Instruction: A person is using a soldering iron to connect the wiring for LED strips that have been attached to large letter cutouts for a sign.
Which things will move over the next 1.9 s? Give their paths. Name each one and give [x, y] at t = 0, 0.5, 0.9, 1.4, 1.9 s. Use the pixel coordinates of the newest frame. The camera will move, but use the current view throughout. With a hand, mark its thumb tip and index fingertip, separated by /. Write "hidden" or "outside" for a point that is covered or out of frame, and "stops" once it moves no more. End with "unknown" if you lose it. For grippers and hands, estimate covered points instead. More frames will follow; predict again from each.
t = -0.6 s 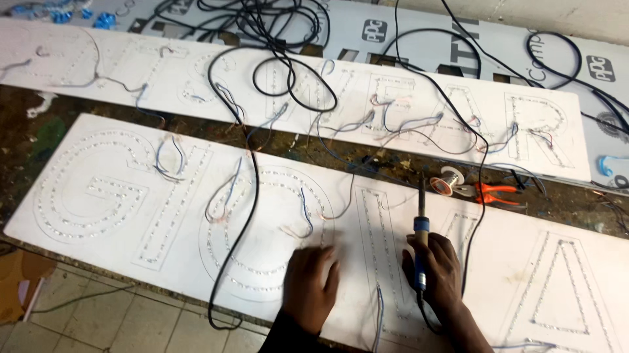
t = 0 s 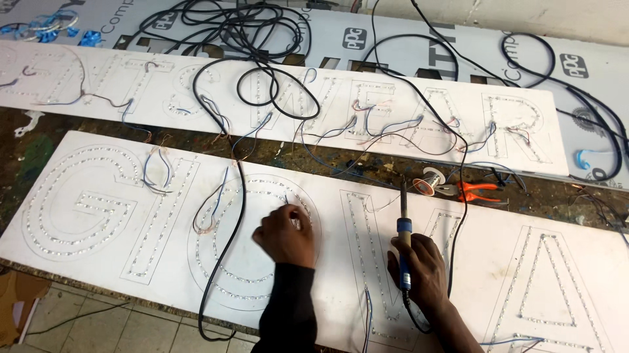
blue-handled soldering iron: [404, 233] [405, 233] [422, 243] [411, 254] [470, 293]
short blue and white wire piece: [294, 218] [280, 201] [281, 217] [275, 225] [143, 255]
left hand: [299, 211]/[300, 211] [291, 209]/[277, 209] [281, 223]/[278, 224] [278, 234]/[274, 235] [151, 252]/[151, 247]
right hand: [391, 251]/[394, 242] [391, 250]/[395, 240] [406, 257]/[407, 246] [401, 275]/[399, 264] [439, 297]/[447, 290]

